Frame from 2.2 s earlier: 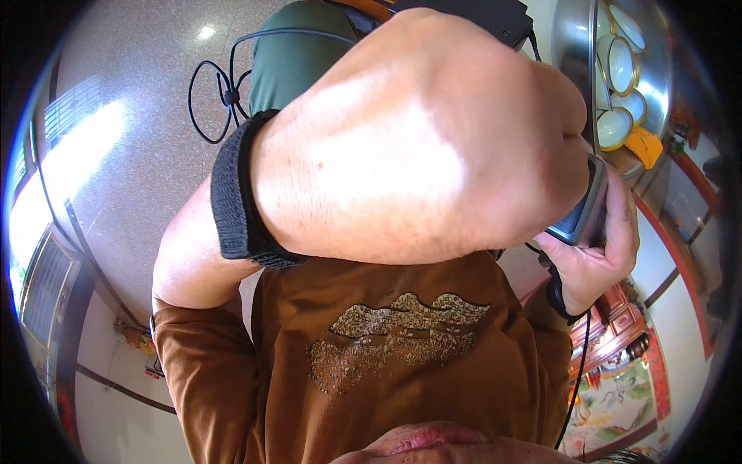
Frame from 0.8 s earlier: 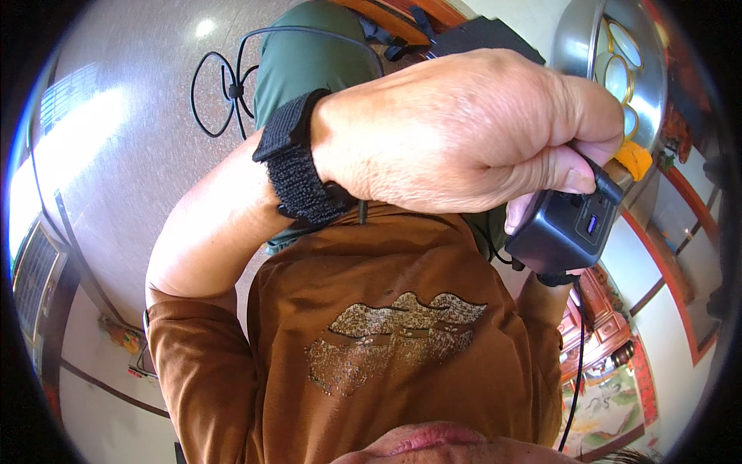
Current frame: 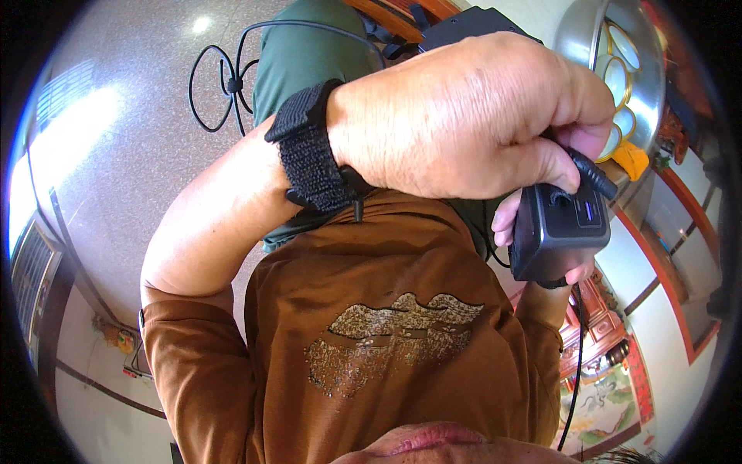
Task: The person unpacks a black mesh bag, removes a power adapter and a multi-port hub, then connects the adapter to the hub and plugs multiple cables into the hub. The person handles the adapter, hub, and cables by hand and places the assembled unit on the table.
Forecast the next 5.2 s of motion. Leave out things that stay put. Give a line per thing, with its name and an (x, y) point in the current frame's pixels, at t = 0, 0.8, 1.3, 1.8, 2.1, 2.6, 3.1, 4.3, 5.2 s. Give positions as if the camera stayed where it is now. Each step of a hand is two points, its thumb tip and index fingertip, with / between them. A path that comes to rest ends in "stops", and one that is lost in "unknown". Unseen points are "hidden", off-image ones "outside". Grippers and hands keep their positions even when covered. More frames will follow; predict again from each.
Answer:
gray rectangular power bank: (559, 230) (558, 216) (574, 234) (573, 242) (566, 250) (556, 275) (553, 253) (553, 254) (560, 192)
flat black braided power cable: (594, 175) (568, 140) (568, 182) hidden hidden hidden hidden hidden (543, 127)
left hand: (574, 195)/(571, 159) (551, 150)/(550, 126) (543, 178)/(566, 165) (549, 205)/(556, 177) (543, 235)/(556, 182) (553, 233)/(560, 181) (555, 223)/(559, 171) (570, 205)/(570, 162) (526, 155)/(547, 136)
right hand: (576, 285)/(509, 203) (608, 238)/(496, 191) (607, 241)/(541, 255) (594, 234)/(539, 287) (588, 226)/(536, 291) (583, 196)/(542, 288) (582, 212)/(542, 287) (597, 237)/(548, 283) (607, 161)/(542, 233)

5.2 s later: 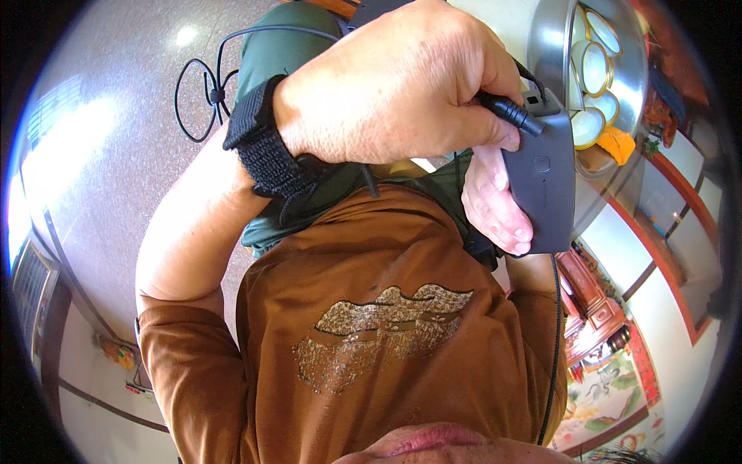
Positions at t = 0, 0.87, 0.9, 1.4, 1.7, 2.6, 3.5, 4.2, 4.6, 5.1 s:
gray rectangular power bank: (540, 180) (492, 167) (486, 165) (466, 109) (436, 84) (279, 27) (248, 199) (308, 225) (144, 315) (142, 385)
black multi-port hub: (377, 9) (377, 9) (377, 9) hidden hidden (395, 39) (565, 73) (617, 147) (614, 189) (606, 206)
flat black braided power cable: (512, 114) (467, 98) (467, 99) hidden hidden (494, 42) (512, 36) (563, 125) (526, 198) (517, 226)
left hand: (497, 143)/(518, 122) (501, 167)/(463, 76) (509, 162)/(466, 76) outside/(460, 31) outside/(463, 18) unknown
right hand: (589, 145)/(524, 223) (553, 174)/(470, 107) (539, 168)/(471, 102) (569, 174)/(487, 58) (427, 140)/(509, 10) (381, 102)/(352, 63) (498, 123)/(539, 38) (543, 167)/(639, 132) (517, 191)/(658, 189) (514, 186)/(646, 221)

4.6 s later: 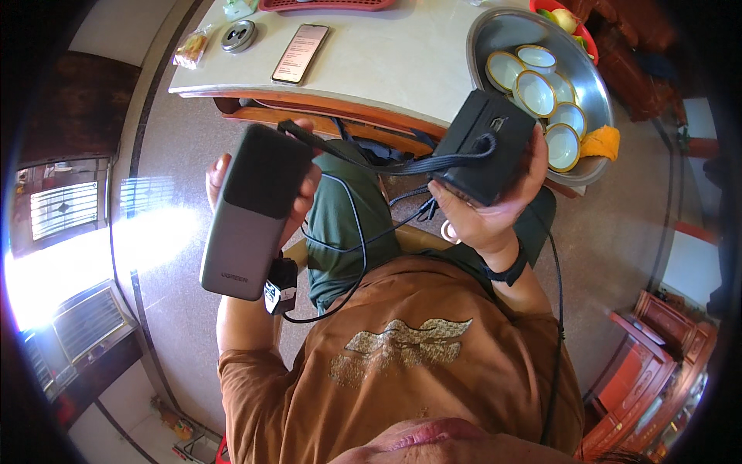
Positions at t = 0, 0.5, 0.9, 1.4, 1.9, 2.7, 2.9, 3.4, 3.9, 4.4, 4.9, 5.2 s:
gray rectangular power bank: (256, 211) (246, 217) (260, 266) (338, 298) (347, 286) (333, 301) (329, 316) (334, 313) (330, 297) (339, 271) (331, 280) (330, 284)
black multi-port hub: (485, 147) (485, 160) (494, 201) (509, 216) (491, 221) (463, 229) (459, 230) (466, 227) (485, 226) (471, 232) (451, 224) (444, 208)
flat black braided power cable: (388, 168) (373, 173) (386, 287) (465, 346) (463, 330) (431, 326) (434, 323) (450, 326) (455, 328) (442, 343) (424, 335) (460, 315)
left hand: (219, 158)/(311, 122) (233, 152)/(282, 130) (236, 215)/(304, 201) (317, 274)/(418, 259) (359, 249)/(418, 213) (331, 307)/(408, 258) (329, 331)/(401, 287) (355, 314)/(416, 280) (333, 306)/(403, 225) (344, 237)/(415, 199) (331, 254)/(416, 206) (338, 259)/(408, 204)
right hand: (437, 188)/(536, 122) (439, 188)/(541, 149) (477, 205)/(544, 173) (521, 228)/(531, 169) (540, 231)/(528, 168) (512, 255)/(517, 185) (509, 259)/(516, 186) (505, 251)/(512, 191) (519, 240)/(521, 193) (499, 230)/(501, 195) (488, 214)/(483, 166) (440, 216)/(461, 160)

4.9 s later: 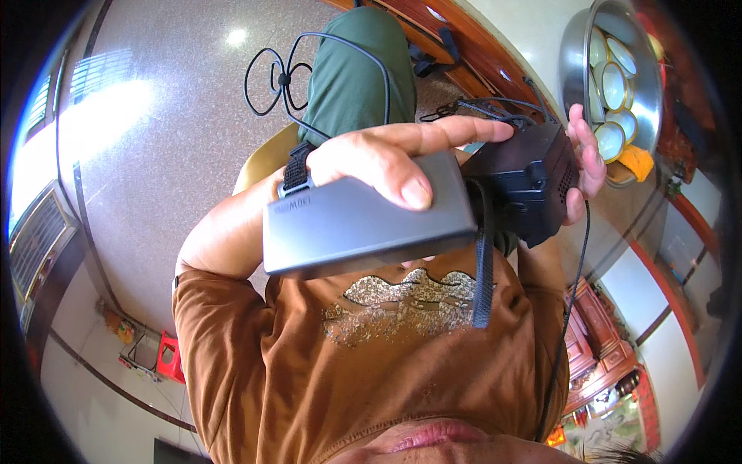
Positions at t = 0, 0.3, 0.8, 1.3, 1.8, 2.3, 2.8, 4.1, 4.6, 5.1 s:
gray rectangular power bank: (371, 220) (362, 223) (374, 235) (385, 232) (379, 210) (354, 233) (349, 251) (356, 248) stops
black multi-port hub: (527, 182) (525, 159) (509, 140) (511, 156) (519, 166) (498, 180) (480, 182) (485, 167) (481, 166) (476, 146)
flat black braided power cable: (481, 319) (532, 309) (508, 263) (476, 257) (474, 257) (460, 271) (457, 260) (453, 237) (455, 231) (468, 232)
short black round connector cable: hidden hidden hidden (554, 62) (566, 73) (540, 73) (490, 81) (542, 78) (579, 94) (587, 154)
left hand: (413, 195)/(505, 145) (411, 201)/(496, 138) (431, 228)/(493, 116) (444, 225)/(487, 104) (442, 115)/(480, 126) (470, 157)/(488, 142) (457, 202)/(476, 130) (476, 206)/(486, 112) (471, 209)/(481, 122) (473, 177)/(474, 112)
right hand: (571, 194)/(591, 145) (518, 167)/(570, 122) (571, 165)/(559, 116) (551, 207)/(537, 87) (555, 196)/(520, 79) (538, 207)/(483, 85) (512, 248)/(490, 100) (660, 177)/(631, 28) (605, 151)/outside unknown

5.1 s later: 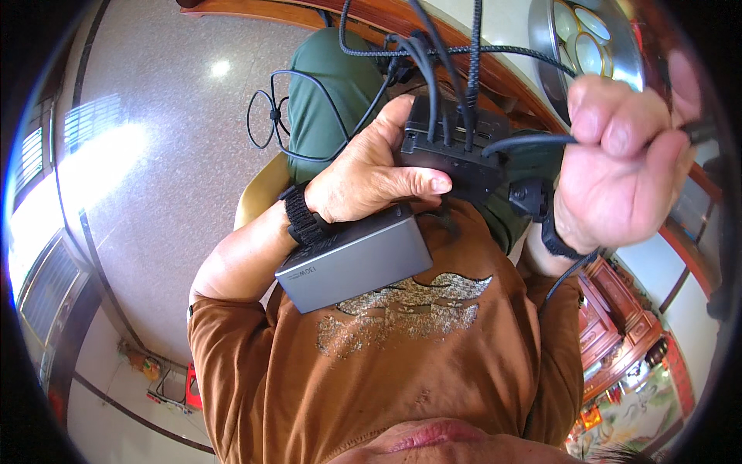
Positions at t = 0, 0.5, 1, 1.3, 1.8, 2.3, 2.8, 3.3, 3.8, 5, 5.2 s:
gray rectangular power bank: (354, 260) (348, 260) (343, 263) (339, 264) (342, 266) (340, 267) (355, 270) (353, 265) (349, 263) stops
black multi-port hub: (454, 148) (444, 148) (457, 163) (458, 168) (461, 166) (463, 167) (473, 169) (466, 164) (452, 163) (456, 142) (455, 141)
flat black braided power cable: (457, 233) (470, 233) (452, 255) (444, 256) (445, 258) (444, 252) (448, 242) (447, 240) (446, 238) (427, 226) (429, 225)
short black round connector cable: (556, 139) (585, 85) (599, 91) (605, 47) (543, 14) (564, 12) (518, 24) (564, 56) (549, 78) (577, 111) (573, 112)
left hand: (454, 180)/(448, 115) (425, 162)/(449, 109) (429, 177)/(467, 132) (438, 186)/(475, 145) (444, 176)/(478, 137) (452, 193)/(477, 138) (464, 214)/(470, 131) (460, 192)/(460, 120) (449, 177)/(451, 128) (459, 198)/(442, 120) (461, 197)/(439, 122)
right hand: (692, 176)/(673, 59) (641, 236)/(676, 192) (644, 304)/(638, 242) (617, 246)/(648, 110) (552, 155)/(604, 50) (649, 181)/(632, 50) (507, 84)/(533, 8) (577, 79)/outside (632, 149)/(561, 102) (534, 162)/(563, 178) (526, 163)/(556, 179)

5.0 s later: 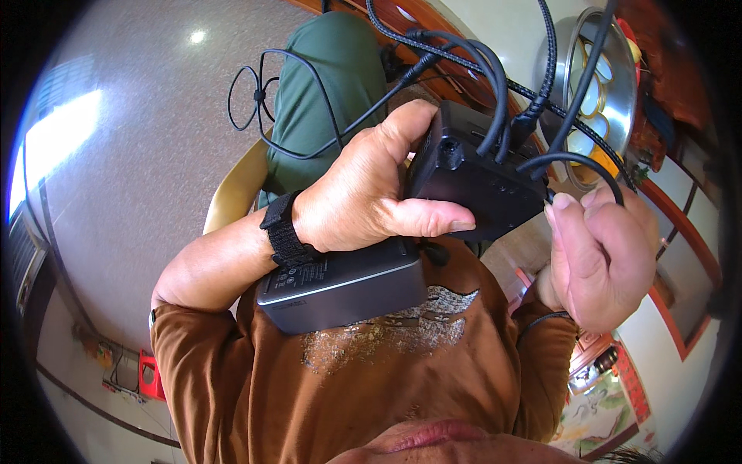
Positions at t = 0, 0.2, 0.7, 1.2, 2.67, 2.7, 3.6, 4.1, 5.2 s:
black multi-port hub: (478, 172) (475, 170) (474, 169) (480, 168) (483, 197) (482, 198) (482, 183) (476, 173) (484, 186)
short black round connector cable: (597, 168) (594, 168) (594, 176) (598, 207) (616, 98) (615, 96) (597, 128) (590, 136) (628, 163)
left hand: (476, 232)/(462, 143) (476, 230)/(456, 143) (469, 235)/(458, 138) (459, 247)/(458, 131) (470, 225)/(485, 155) (470, 222)/(484, 155) (472, 216)/(473, 147) (472, 211)/(462, 143) (470, 253)/(487, 163)
right hand: (545, 203)/(572, 226) (537, 203)/(565, 225) (520, 203)/(567, 232) (520, 219)/(562, 249) (585, 211)/(659, 128) (584, 210)/(654, 125) (549, 190)/(570, 172) (544, 181)/(562, 172) (579, 207)/(594, 187)

